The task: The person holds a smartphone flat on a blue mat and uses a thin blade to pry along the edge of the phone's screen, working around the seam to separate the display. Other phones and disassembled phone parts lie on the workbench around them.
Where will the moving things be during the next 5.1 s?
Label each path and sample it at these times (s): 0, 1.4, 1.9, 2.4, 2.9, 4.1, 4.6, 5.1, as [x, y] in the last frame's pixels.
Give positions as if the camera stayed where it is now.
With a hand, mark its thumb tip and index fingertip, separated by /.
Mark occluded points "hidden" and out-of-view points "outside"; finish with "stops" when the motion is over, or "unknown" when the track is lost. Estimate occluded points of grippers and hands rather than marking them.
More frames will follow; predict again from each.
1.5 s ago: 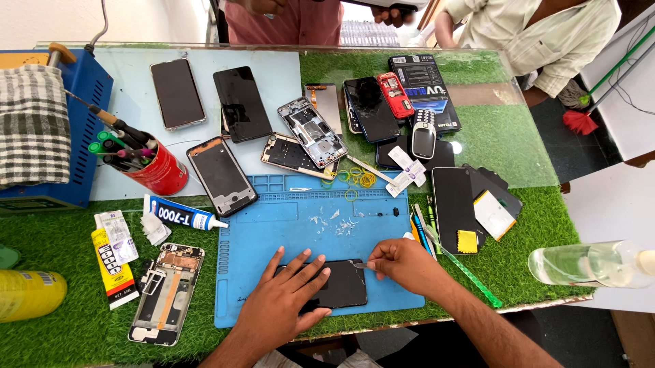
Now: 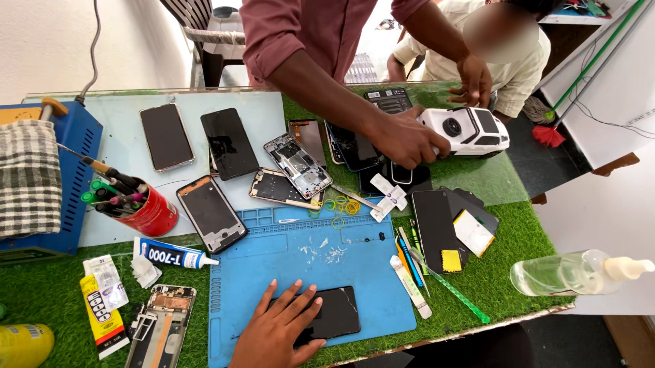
right hand: [581, 336]/[574, 342] [374, 303]/[375, 301] [445, 243]/[436, 234] [474, 200]/[477, 191] [480, 195]/[488, 192] [485, 191]/[491, 195] [388, 304]/[380, 285] [370, 302]/[368, 295]

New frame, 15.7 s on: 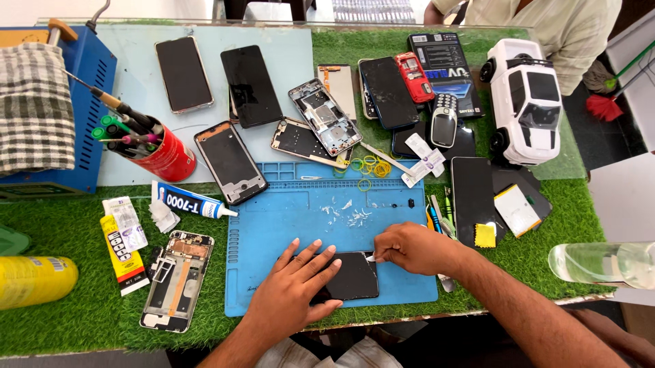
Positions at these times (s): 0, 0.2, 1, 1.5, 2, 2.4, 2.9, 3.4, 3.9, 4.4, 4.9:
right hand: [382, 260]/[380, 260] [381, 262]/[383, 263] [379, 263]/[375, 262] [382, 262]/[375, 262] [384, 261]/[376, 262] [378, 256]/[377, 257] [382, 258]/[375, 258] [377, 252]/[370, 247] [392, 231]/[388, 238] [384, 252]/[389, 253] [392, 264]/[394, 264]

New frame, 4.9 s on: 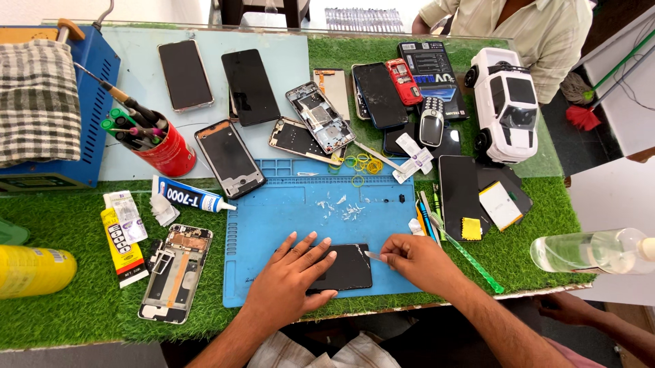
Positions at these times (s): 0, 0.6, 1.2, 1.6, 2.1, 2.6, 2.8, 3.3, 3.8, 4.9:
right hand: [385, 259]/[387, 260] [380, 252]/[385, 251] [377, 251]/[375, 250] [377, 258]/[377, 260] [375, 270]/[377, 263] [377, 253]/[377, 250] [374, 257]/[370, 249] [381, 250]/[372, 251] [385, 255]/[371, 253] [373, 257]/[367, 248]

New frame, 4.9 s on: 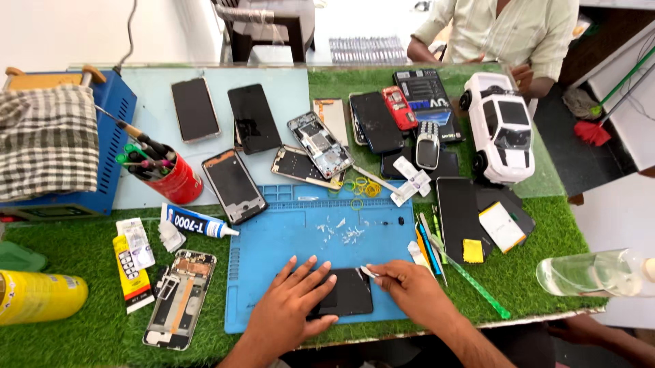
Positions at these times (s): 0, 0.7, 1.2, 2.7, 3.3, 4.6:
right hand: [377, 279]/[371, 270] [380, 277]/[378, 276] [375, 262]/[370, 262] [376, 271]/[375, 272] [378, 278]/[379, 275] [372, 270]/[370, 264]

